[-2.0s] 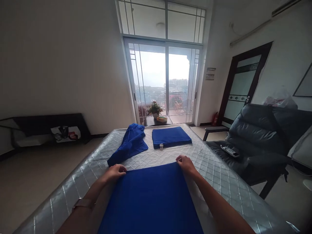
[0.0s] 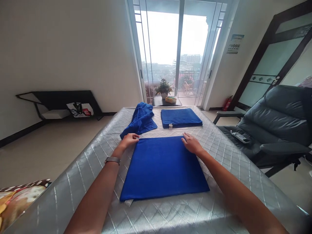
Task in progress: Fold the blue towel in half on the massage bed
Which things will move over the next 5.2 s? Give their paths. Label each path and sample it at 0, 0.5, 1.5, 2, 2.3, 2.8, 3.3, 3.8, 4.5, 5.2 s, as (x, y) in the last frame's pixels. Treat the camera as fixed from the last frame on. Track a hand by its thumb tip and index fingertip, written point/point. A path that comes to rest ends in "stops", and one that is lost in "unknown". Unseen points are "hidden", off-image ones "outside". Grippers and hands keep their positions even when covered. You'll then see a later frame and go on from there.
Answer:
left hand: (140, 140)/(140, 138) (191, 143)/(189, 137) (150, 142)/(143, 137) (177, 146)/(170, 139) (182, 148)/(175, 141) (145, 153)/(137, 147) (153, 149)/(142, 144) (176, 161)/(169, 152) (142, 175)/(138, 162) (188, 179)/(181, 163)
right hand: (183, 139)/(182, 134) (184, 143)/(183, 136) (184, 142)/(184, 136) (185, 145)/(186, 138) (185, 145)/(186, 138) (187, 145)/(186, 138) (187, 158)/(189, 149) (188, 159)/(189, 149) (191, 173)/(191, 161) (191, 174)/(191, 161)

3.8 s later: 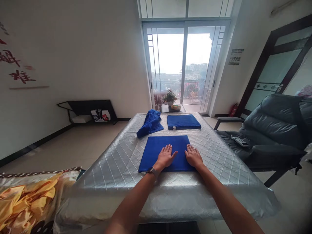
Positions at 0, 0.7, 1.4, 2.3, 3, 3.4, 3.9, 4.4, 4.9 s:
left hand: (176, 152)/(171, 146) (152, 160)/(149, 152) (184, 163)/(180, 154) (158, 166)/(150, 156) (158, 167)/(150, 156) (158, 167)/(150, 156) (158, 167)/(149, 156) (158, 167)/(149, 157) (190, 156)/(185, 149)
right hand: (186, 151)/(187, 146) (187, 161)/(188, 153) (187, 161)/(188, 153) unknown

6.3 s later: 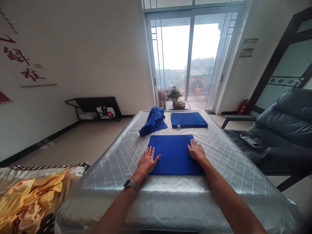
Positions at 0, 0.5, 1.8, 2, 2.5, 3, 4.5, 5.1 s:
left hand: (160, 155)/(153, 148) (172, 150)/(166, 144) (162, 143)/(156, 139) (162, 143)/(155, 139) (167, 144)/(160, 139) (186, 139)/(181, 135) (161, 138)/(156, 135) (175, 143)/(171, 137)

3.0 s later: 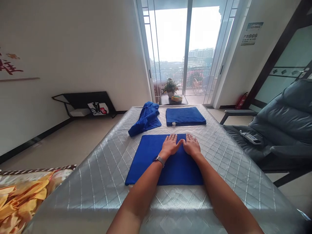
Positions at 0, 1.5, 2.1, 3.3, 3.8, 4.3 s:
left hand: (181, 140)/(177, 135) (154, 139)/(148, 135) (169, 144)/(165, 138) (149, 147)/(142, 142) (148, 147)/(141, 142) (187, 159)/(182, 149)
right hand: (184, 140)/(187, 134) (184, 143)/(187, 137) (184, 143)/(187, 137) (185, 142)/(187, 137) (186, 153)/(188, 145) (186, 153)/(188, 145)

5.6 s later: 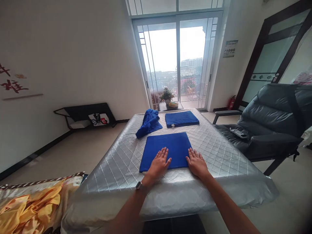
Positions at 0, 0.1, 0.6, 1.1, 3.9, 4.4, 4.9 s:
folded blue towel: (167, 151) (167, 151) (167, 151) (167, 151) (164, 127) (177, 119) (183, 104)
left hand: (171, 159)/(168, 150) (183, 161)/(180, 150) (161, 163)/(159, 155) (151, 164)/(147, 156) (138, 149)/(144, 150) (145, 133)/(151, 135) (148, 115)/(155, 117)
right hand: (187, 157)/(188, 150) (186, 158)/(188, 150) (187, 158)/(188, 150) (187, 158)/(187, 150) (192, 137)/(187, 140) (209, 124)/(203, 129) (214, 104)/(210, 110)

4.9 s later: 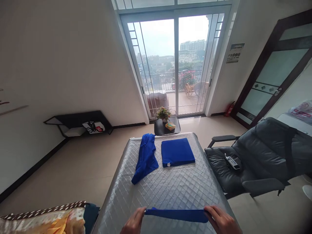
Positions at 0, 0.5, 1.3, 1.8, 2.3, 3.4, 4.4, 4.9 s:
folded blue towel: (176, 215) (176, 154) (177, 150) stops
crumpled blue towel: (145, 159) (145, 159) (145, 159) (145, 159) (145, 159) (145, 158) (104, 186) (123, 210)
left hand: (141, 212)/(148, 207) (156, 143)/(158, 143) (165, 166)/(166, 164) (165, 169)/(166, 166) (138, 205)/(140, 196) (140, 205)/(139, 193) unknown
right hand: (208, 210)/(204, 207) (194, 141)/(192, 141) (193, 160)/(192, 160) (194, 163)/(192, 161) (158, 194)/(157, 196) (153, 159)/(154, 160) (115, 201)/(115, 199) (150, 219)/(157, 219)

